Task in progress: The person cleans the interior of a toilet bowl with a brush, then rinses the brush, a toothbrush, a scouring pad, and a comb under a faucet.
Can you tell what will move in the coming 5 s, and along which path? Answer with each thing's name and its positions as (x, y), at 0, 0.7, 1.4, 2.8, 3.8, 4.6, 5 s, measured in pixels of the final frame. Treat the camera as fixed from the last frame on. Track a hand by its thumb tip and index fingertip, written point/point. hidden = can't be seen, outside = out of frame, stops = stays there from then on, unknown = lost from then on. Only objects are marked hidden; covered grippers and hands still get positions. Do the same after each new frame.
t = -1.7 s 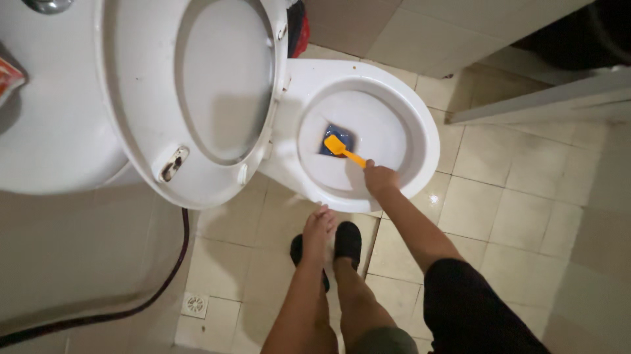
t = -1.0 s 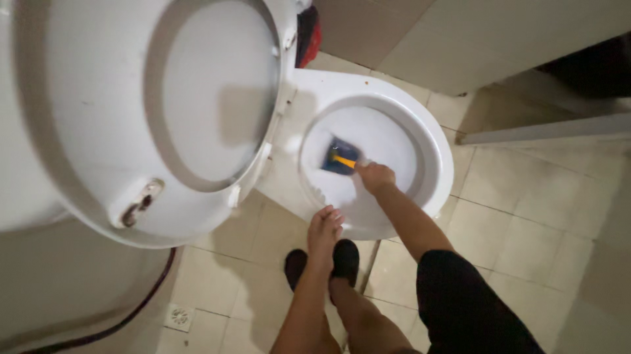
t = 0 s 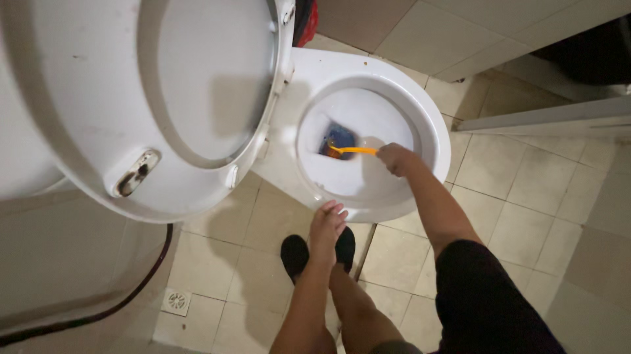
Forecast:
orange toilet brush: (363, 150) (363, 151) (353, 152) (357, 158) (353, 159) (353, 148) (355, 154)
left hand: (336, 210)/(335, 203) (328, 208)/(328, 202) (332, 207)/(330, 201) (337, 202)/(333, 187) (266, 120)/(259, 106) stops
right hand: (385, 166)/(378, 159) (368, 159)/(364, 154) (356, 152)/(364, 155) (371, 163)/(365, 152) (360, 167)/(356, 158) (361, 161)/(356, 153) (363, 164)/(354, 151)

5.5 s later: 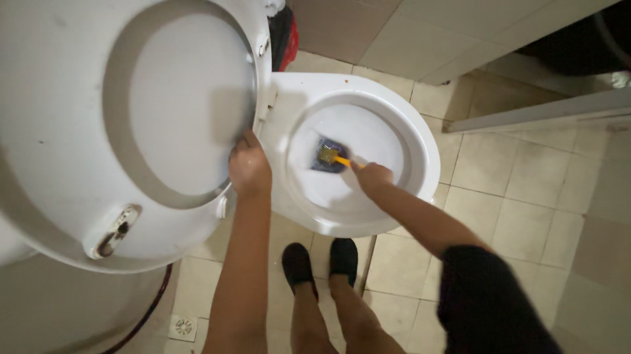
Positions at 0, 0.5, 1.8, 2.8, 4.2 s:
orange toilet brush: (348, 163) (344, 163) (350, 178) (337, 166) (330, 190)
left hand: (252, 144)/(247, 134) (290, 157)/(283, 131) (330, 201)/(318, 185) (321, 205)/(313, 190) (305, 208)/(302, 197)
right hand: (360, 172)/(354, 163) (357, 180)/(353, 169) (365, 193)/(362, 191) (346, 176)/(347, 183) (335, 216)/(335, 207)

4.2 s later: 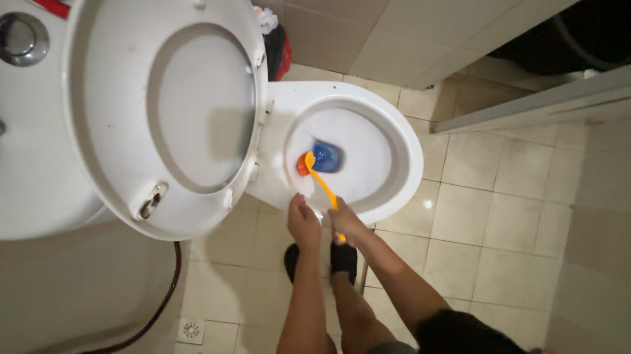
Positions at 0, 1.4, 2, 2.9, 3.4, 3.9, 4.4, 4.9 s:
orange toilet brush: (324, 188) (345, 166) (340, 174) (326, 175) (330, 167) (336, 164) (340, 158) (341, 164)
left hand: (303, 205)/(300, 196) (315, 207)/(310, 196) (321, 199)/(317, 188) (313, 202)/(308, 190) (315, 199)/(311, 187) (313, 201)/(308, 188) (312, 203)/(307, 190) (311, 206)/(307, 193)
right hand: (331, 211)/(331, 204) (355, 168)/(355, 164) (351, 181)/(342, 175) (336, 181)/(330, 177) (338, 170)/(334, 164) (349, 169)/(339, 164) (353, 162)/(348, 159) (353, 163)/(349, 160)

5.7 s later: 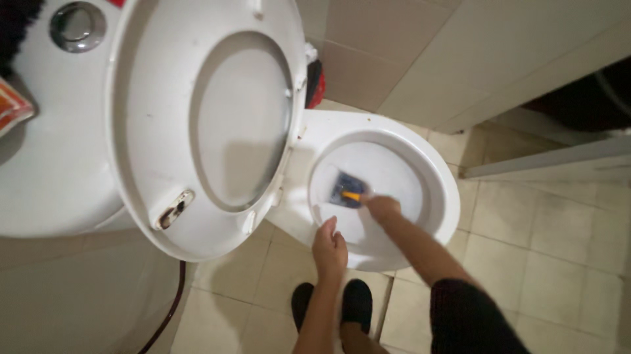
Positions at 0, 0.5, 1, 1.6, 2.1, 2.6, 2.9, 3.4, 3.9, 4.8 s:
orange toilet brush: (358, 198) (362, 204) (346, 223) (341, 214) (357, 198) (432, 214) (427, 245) (411, 281) (511, 348) outside
left hand: (336, 233)/(333, 218) (339, 234)/(336, 219) (334, 241)/(331, 227) (332, 239)/(330, 226) (329, 251)/(327, 235) (343, 271)/(341, 253) (350, 281)/(350, 265) (369, 285)/(370, 270) (439, 324)/(437, 319) outside
right hand: (370, 204)/(365, 201) (376, 218)/(374, 210) (366, 248)/(373, 239) (355, 245)/(361, 234) (354, 223)/(360, 219) (441, 244)/(432, 222) (431, 269)/(426, 245) (398, 288)/(401, 280) (454, 331)/(439, 335) outside

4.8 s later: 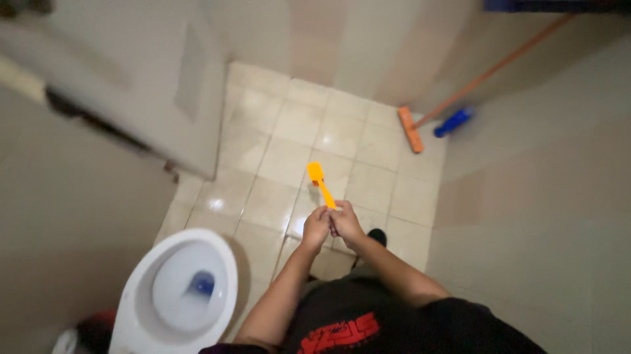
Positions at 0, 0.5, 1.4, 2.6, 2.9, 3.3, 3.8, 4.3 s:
orange toilet brush: (325, 193) (440, 158) (511, 84) (470, 76) (470, 74) (482, 74) stops
left hand: (327, 211)/(330, 208) (421, 177)/(425, 174) (480, 106)/(480, 101) (450, 99)/(451, 98) (447, 98)/(447, 98) (446, 100)/(440, 98) (447, 103)/(444, 95) (445, 109)/(439, 96)
right hand: (331, 210)/(334, 205) (423, 173)/(420, 173) (499, 95)/(499, 93) (460, 79)/(464, 76) (454, 85)/(456, 78) (453, 90)/(454, 88) (457, 98)/(465, 85) (445, 112)/(449, 93)

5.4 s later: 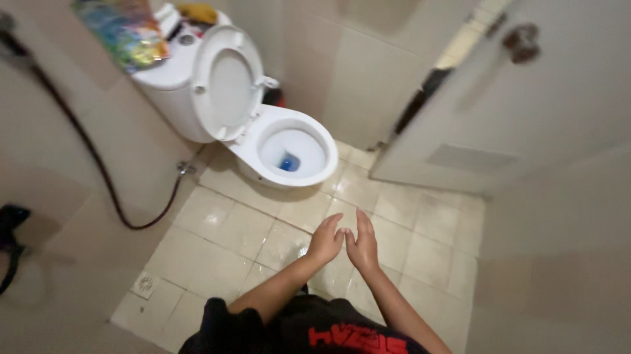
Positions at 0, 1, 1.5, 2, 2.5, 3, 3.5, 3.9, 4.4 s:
red and white toothbrush: (193, 28) (193, 28) (170, 32) (183, 39) (180, 38) (181, 36) (185, 36) (173, 25) (225, 59)
left hand: (341, 230)/(339, 215) (224, 117)/(207, 105) (184, 74)/(170, 59) (178, 73)/(169, 58) (181, 72)/(172, 59) (177, 65)/(167, 52) (178, 67)/(168, 53) (181, 67)/(171, 53) (216, 90)/(207, 72)
right hand: (348, 232)/(360, 211) (234, 95)/(228, 80) (175, 38)/(173, 33) (187, 43)/(190, 46) (178, 47)/(185, 45) (171, 34)/(181, 33) (178, 37)/(182, 30) (171, 30)/(172, 23) (216, 64)/(219, 60)

